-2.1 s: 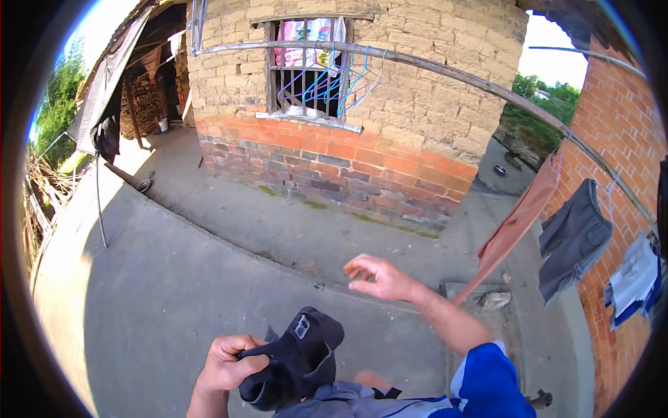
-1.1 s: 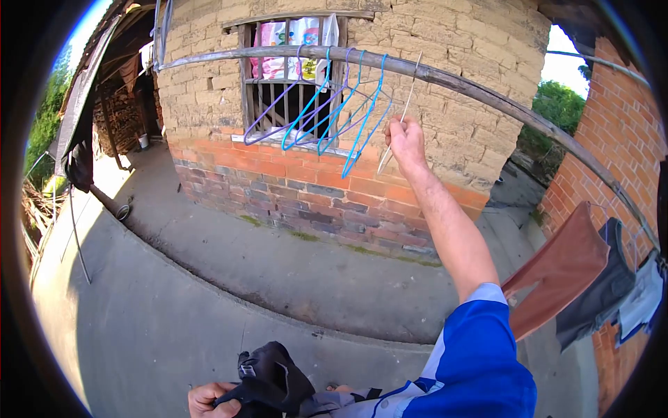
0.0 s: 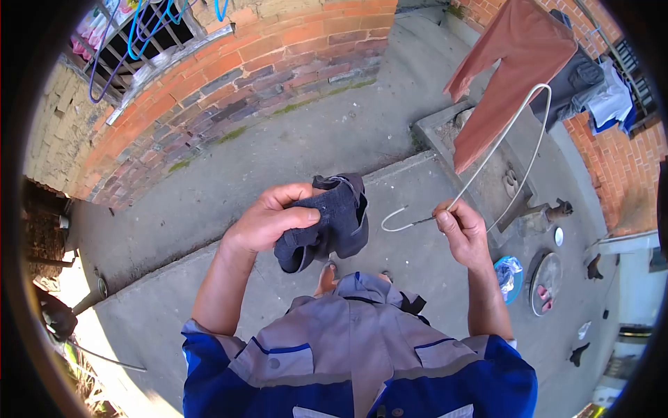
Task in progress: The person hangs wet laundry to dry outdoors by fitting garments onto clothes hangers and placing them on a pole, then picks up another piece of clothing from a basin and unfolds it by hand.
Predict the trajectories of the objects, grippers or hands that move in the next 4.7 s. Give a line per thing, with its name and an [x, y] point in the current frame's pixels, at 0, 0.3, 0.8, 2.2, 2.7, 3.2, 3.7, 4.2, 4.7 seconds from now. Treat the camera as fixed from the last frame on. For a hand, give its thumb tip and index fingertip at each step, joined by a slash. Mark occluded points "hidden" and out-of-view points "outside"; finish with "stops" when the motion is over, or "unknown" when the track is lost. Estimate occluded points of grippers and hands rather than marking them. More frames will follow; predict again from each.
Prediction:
dark grey trousers: [328, 222] [396, 251] [488, 277] [467, 260] [469, 253] [465, 257] [463, 249] [460, 254] [462, 237]
white wire hanger: [501, 172] [520, 165] [544, 212] [556, 157] [548, 199] [564, 195] [527, 186] [509, 193] [492, 206]
left hand: [315, 215]/[321, 213] [381, 247]/[368, 243] [478, 280]/[469, 270] [453, 261]/[448, 251] [470, 257]/[457, 245] [433, 271]/[444, 258] [448, 265]/[449, 255] [447, 277]/[448, 264] [442, 270]/[445, 261]
right hand: [441, 215]/[438, 217] [473, 233]/[475, 231] [525, 247]/[531, 245] [500, 215]/[493, 214] [488, 240]/[478, 219] [508, 239]/[501, 231] [500, 247]/[495, 234] [496, 252]/[490, 236] [487, 252]/[484, 238]

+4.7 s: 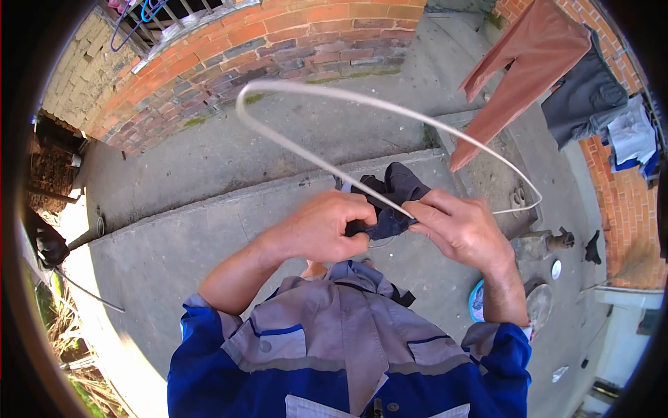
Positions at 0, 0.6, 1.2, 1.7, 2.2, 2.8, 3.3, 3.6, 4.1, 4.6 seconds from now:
dark grey trousers: [388, 204] [378, 212] [365, 224] [364, 235] [357, 222] [392, 228] [379, 220] [348, 234] [354, 220] [405, 234]
white wire hanger: [402, 157] [489, 171] [410, 156] [383, 165] [439, 228] [420, 205] [409, 273] [399, 274] [379, 229] [385, 188]
left hand: [360, 238]/[367, 228] [374, 213]/[372, 200] [390, 241]/[369, 220] [360, 255]/[355, 228] [326, 202]/[319, 188] [382, 232]/[374, 206] [351, 299]/[359, 276] [345, 306]/[348, 286] [322, 247]/[315, 229] [322, 190]/[319, 192]
right hand: [418, 230]/[412, 209] [402, 208]/[403, 186] [372, 247]/[378, 190] [380, 249]/[381, 200] [405, 240]/[418, 228] [466, 224]/[464, 191] [415, 195]/[408, 191] [346, 221]/[331, 211] [415, 235]/[417, 227] [471, 235]/[470, 228]

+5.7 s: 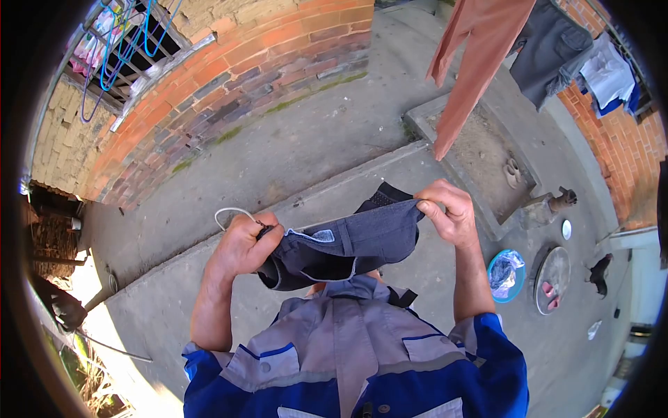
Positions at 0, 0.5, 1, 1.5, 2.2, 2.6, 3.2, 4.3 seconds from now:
dark grey trousers: [347, 242] [357, 251] [359, 258] [362, 264] [340, 252] [341, 273] [340, 277] [384, 240]
white wire hanger: [297, 233] [304, 249] [338, 244] [319, 273] [326, 239] [329, 270] [319, 265] [382, 224]
left hand: [281, 232]/[273, 240] [276, 256]/[268, 262] [301, 261]/[311, 249] [298, 273]/[310, 266] [299, 262]/[307, 246] [292, 293]/[310, 278] [307, 284]/[314, 273] [321, 202]/[308, 155]
right hand: [415, 205]/[418, 199] [420, 208]/[421, 212] [421, 225]/[421, 231] [416, 219]/[419, 221] [417, 268]/[422, 249] [418, 277]/[421, 260] [439, 255]/[437, 229] [433, 264]/[430, 253]

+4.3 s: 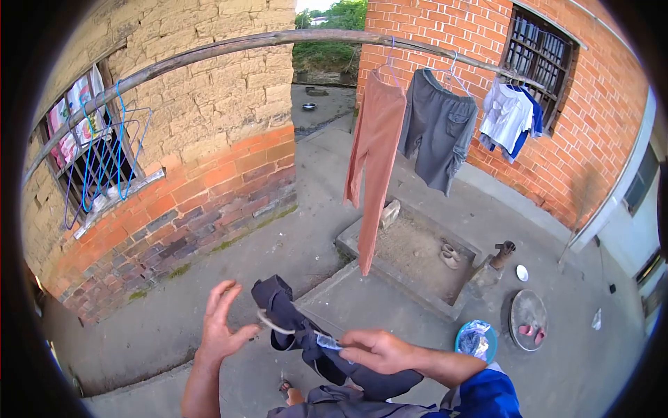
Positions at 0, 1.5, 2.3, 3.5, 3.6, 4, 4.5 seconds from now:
dark grey trousers: [329, 353] [341, 145] [235, 167] stops
white wire hanger: [308, 336] [334, 56] [377, 105] stops
left hand: [256, 326]/[242, 294] [244, 335]/[245, 338] [255, 323]/[256, 328] [374, 322]/[370, 324] [381, 320]/[378, 322] [419, 301]/[414, 303] [431, 314]/[425, 313]
right hand: [344, 353]/[342, 347] [339, 59]/[334, 67] [380, 77]/[382, 79] [440, 388]/[434, 390] [439, 391]/[433, 393] [435, 394]/[432, 397] [487, 361]/[484, 364]

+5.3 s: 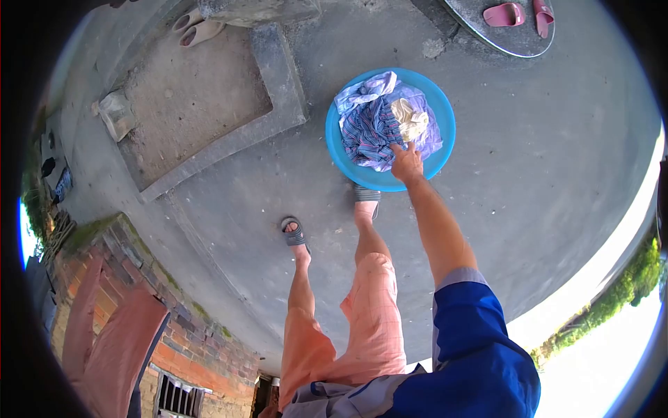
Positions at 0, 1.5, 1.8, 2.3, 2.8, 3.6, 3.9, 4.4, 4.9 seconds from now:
blue striped underwear: [371, 131] outside outside outside outside outside outside outside outside
left hand: [278, 399]/[279, 401] outside outside outside outside outside outside outside outside
right hand: [397, 163]/[393, 149] outside outside outside outside outside outside outside outside

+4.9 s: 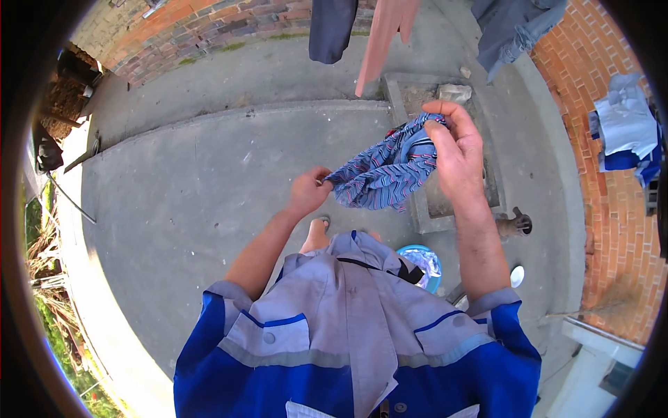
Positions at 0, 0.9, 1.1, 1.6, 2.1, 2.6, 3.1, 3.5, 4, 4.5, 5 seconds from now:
blue striped underwear: [388, 170] [385, 175] [389, 187] [356, 191] [358, 168] [383, 186] [384, 178] [377, 186] [368, 175] [362, 164] [352, 181]
left hand: [327, 183]/[328, 174] [377, 173]/[377, 148] [383, 162]/[387, 146] [367, 159]/[376, 132] [280, 175]/[286, 165] [325, 182]/[317, 186] [316, 180]/[331, 169] [329, 181]/[321, 181] [294, 162]/[290, 163] [294, 165]/[299, 155] [279, 188]/[283, 176]
right hand: [429, 124]/[426, 109] [385, 155]/[380, 135] [393, 161]/[397, 140] [359, 203]/[355, 202] [428, 151]/[422, 151] [433, 154]/[426, 139] [430, 153]/[429, 142] [426, 163]/[426, 146] [439, 163]/[437, 154] [438, 134]/[436, 121] [409, 162]/[403, 153]

